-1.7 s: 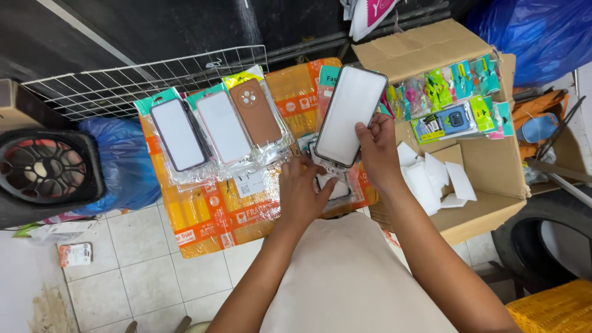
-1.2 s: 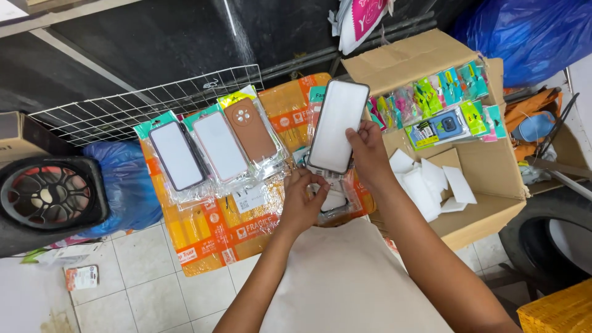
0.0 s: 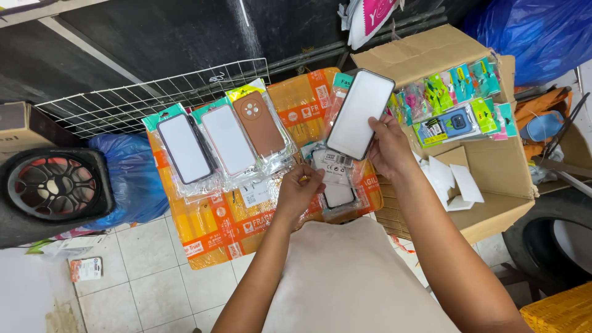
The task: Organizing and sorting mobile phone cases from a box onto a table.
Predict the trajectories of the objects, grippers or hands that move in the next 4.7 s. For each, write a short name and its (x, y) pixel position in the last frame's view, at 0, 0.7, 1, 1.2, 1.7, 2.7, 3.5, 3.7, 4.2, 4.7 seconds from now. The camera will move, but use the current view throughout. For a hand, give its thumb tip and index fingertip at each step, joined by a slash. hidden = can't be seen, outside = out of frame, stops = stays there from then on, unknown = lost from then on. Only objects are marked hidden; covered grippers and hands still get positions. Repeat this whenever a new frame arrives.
clear phone case with round camera ring: (361, 114) (374, 192) (359, 223) (358, 210) (350, 211) (351, 219) (367, 176) (363, 181) (352, 178) (341, 186)
clear plastic sleeve with teal header: (339, 128) (329, 157) (334, 158) (336, 156) (333, 160) (334, 174) (365, 179) (363, 185) (353, 178) (340, 182)
left hand: (323, 175)/(321, 178) (326, 199)/(326, 172) (334, 210)/(327, 181) (333, 207)/(325, 181) (323, 194)/(326, 195) (335, 220)/(337, 219) (341, 191)/(346, 196) (337, 192)/(344, 194) (338, 187)/(333, 178) (327, 203)/(326, 205)
right hand: (374, 119)/(374, 117) (387, 181)/(377, 180) (366, 211)/(360, 210) (369, 204)/(363, 206) (362, 203)/(361, 204) (371, 205)/(361, 208) (404, 179)/(394, 186) (406, 179)/(396, 183) (375, 186)/(377, 173) (362, 202)/(365, 208)

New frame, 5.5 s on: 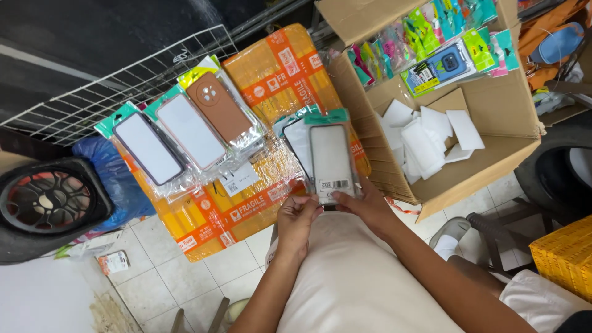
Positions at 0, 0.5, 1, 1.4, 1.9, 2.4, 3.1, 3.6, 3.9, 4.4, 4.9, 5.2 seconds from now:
clear phone case with round camera ring: (331, 162) (355, 135) (467, 105) (434, 75) stops
clear plastic sleeve with teal header: (331, 157) (358, 127) (476, 103) (441, 73) stops
black-rimmed phone case: (299, 146) (299, 146) (322, 148) (312, 152) (312, 152) (312, 152) (316, 157) (327, 151) (343, 131) (344, 119) (343, 205) (352, 197)
white foam insert: hidden hidden hidden hidden (431, 141) (450, 135) (311, 159) (322, 154) (340, 135) (344, 121) (342, 208) (352, 200)
left hand: (313, 198)/(312, 201) (345, 178)/(341, 179) (367, 180)/(360, 166) (285, 224)/(280, 217) (296, 222)/(291, 215) (301, 197)/(298, 192) (317, 187)/(299, 167) (305, 179)/(299, 182) (309, 183)/(311, 189) (303, 193)/(294, 178) (300, 171)/(296, 166) (308, 172)/(305, 167)
right hand: (340, 191)/(348, 177) (409, 150)/(402, 145) (463, 112)/(466, 111) (433, 85)/(437, 86) (427, 145)/(444, 124) (455, 126)/(457, 129) (307, 153)/(324, 141) (321, 146)/(333, 136) (342, 126)/(349, 117) (348, 107)/(346, 102) (330, 196)/(332, 191) (343, 186)/(344, 178)

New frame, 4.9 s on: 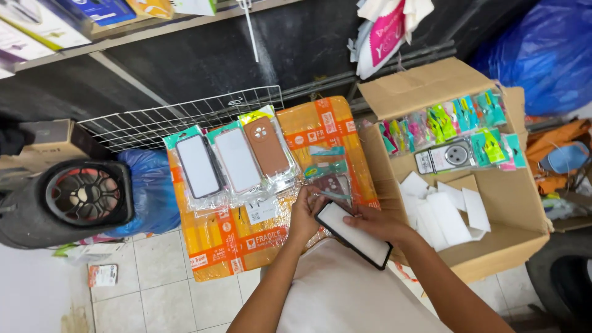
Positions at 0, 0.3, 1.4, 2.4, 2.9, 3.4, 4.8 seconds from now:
black-rimmed phone case: (353, 234) (363, 230) (356, 227) (355, 221) (354, 201) (343, 198) (420, 200)
clear plastic sleeve with blue-green header: (328, 176) (327, 174) (339, 191) (352, 225) (351, 198) (341, 194) (424, 198)
white foam insert: (353, 234) (362, 230) (355, 227) hidden hidden (340, 199) hidden
left hand: (322, 197)/(319, 192) (328, 200)/(326, 195) (335, 232)/(336, 214) (334, 215)/(337, 196) (337, 207)/(336, 202) (325, 222)/(326, 222) (382, 236)/(387, 229)
right hand: (345, 219)/(346, 220) (357, 214)/(357, 213) (370, 219)/(369, 229) (379, 217)/(378, 188) (371, 203)/(367, 202) (362, 218)/(363, 222) (406, 216)/(418, 205)

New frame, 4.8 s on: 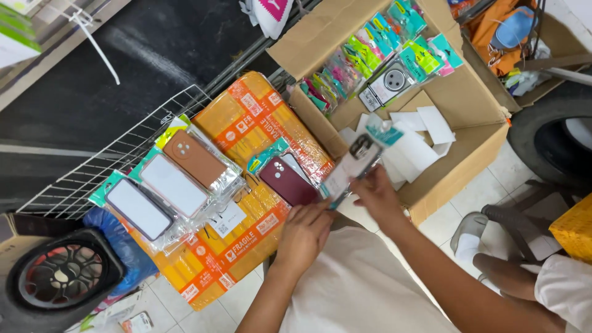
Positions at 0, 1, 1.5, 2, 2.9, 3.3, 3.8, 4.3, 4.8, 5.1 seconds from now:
black-rimmed phone case: (352, 167) (372, 75) (372, 75) (372, 75) (378, 83) (385, 90) stops
clear plastic sleeve with blue-green header: (358, 162) (379, 73) (379, 73) (379, 73) (385, 78) (391, 86) stops
maroon phone case: (288, 183) (288, 183) (288, 183) (288, 183) (288, 183) (288, 183) (288, 183) (290, 184) (295, 176) (291, 168)
clear plastic sleeve with teal and yellow header: (282, 176) (282, 176) (282, 176) (282, 176) (282, 176) (282, 176) (282, 176) (282, 176) (267, 189) (273, 186)
white foam insert: hidden hidden hidden hidden hidden (392, 142) (391, 152) (276, 184) stops
left hand: (324, 223)/(325, 214) (275, 274)/(271, 266) (271, 280)/(269, 274) (263, 277)/(262, 272) (261, 292)/(260, 286) (257, 281)/(257, 277) (258, 261)/(259, 256) (283, 202)/(271, 193) (272, 206)/(263, 199) (268, 204)/(275, 199)
right hand: (349, 185)/(360, 166) (369, 119)/(383, 108) (379, 118)/(381, 114) (378, 115)/(389, 109) (400, 74)/(409, 76) (384, 149)/(401, 129) (402, 149)/(409, 143) (286, 187)/(286, 163) (287, 178)/(289, 171) (283, 182)/(281, 164)

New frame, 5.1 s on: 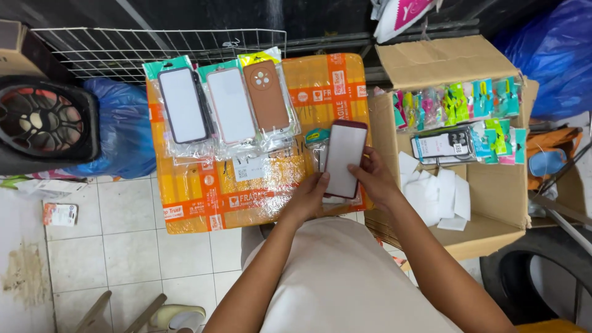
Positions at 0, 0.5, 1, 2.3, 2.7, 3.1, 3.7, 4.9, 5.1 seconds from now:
maroon phone case: (345, 159) (373, 165) (356, 170) (367, 197) (367, 196) (353, 192) (351, 199) (348, 201) (336, 219)
clear plastic sleeve with teal and yellow header: (320, 162) (320, 162) (335, 169) (337, 116) (328, 109) (327, 136) (349, 188) (349, 203) (338, 221)
white foam insert: (345, 161) (376, 166) (358, 171) (371, 201) (372, 198) (357, 193) (355, 200) hidden hidden
left hand: (328, 177)/(329, 177) (339, 212)/(338, 195) (340, 225)/(334, 221) (323, 158)/(338, 162) (321, 162)/(338, 162) (334, 195)/(347, 183) (336, 216)/(337, 226) (328, 203)/(321, 191) (322, 200)/(326, 201)
right hand: (352, 166)/(355, 150) (381, 166)/(382, 152) (363, 169)/(368, 165) (379, 186)/(370, 163) (376, 194)/(370, 181) (368, 189)/(369, 174) (383, 207)/(371, 217) (375, 193)/(370, 190) (361, 199)/(356, 198)

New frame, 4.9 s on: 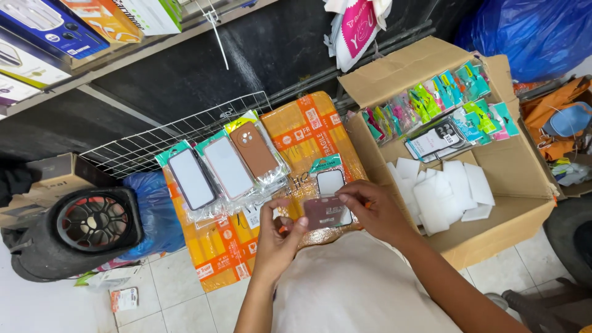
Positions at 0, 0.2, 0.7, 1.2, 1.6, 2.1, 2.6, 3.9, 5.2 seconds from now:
maroon phone case: (326, 212) (322, 230) (303, 233) (294, 214) (310, 214) (397, 203) (437, 140) (428, 136) (428, 136)
clear plastic sleeve with teal and yellow header: (326, 213) (322, 231) (300, 229) (293, 207) (308, 206) (404, 200) (444, 141) (436, 132) (436, 132)
white foam insert: hidden hidden (298, 236) (287, 220) (310, 217) hidden hidden hidden hidden
white foam insert: hidden hidden hidden hidden hidden hidden hidden (407, 167) (335, 192)
left hand: (304, 218)/(296, 209) (299, 216)/(305, 217) (280, 247)/(281, 251) (265, 261)/(261, 261) (286, 255)/(300, 238) (382, 227)/(385, 202) (375, 227)/(371, 213) (337, 242)/(334, 234) (329, 210)/(322, 199)
right hand: (342, 198)/(338, 197) (334, 207)/(331, 207) (325, 239)/(325, 248) (313, 259)/(311, 270) (347, 248)/(350, 259) (397, 213)/(414, 189) (445, 145)/(448, 145) (399, 173)/(407, 160) (339, 189)/(348, 188)

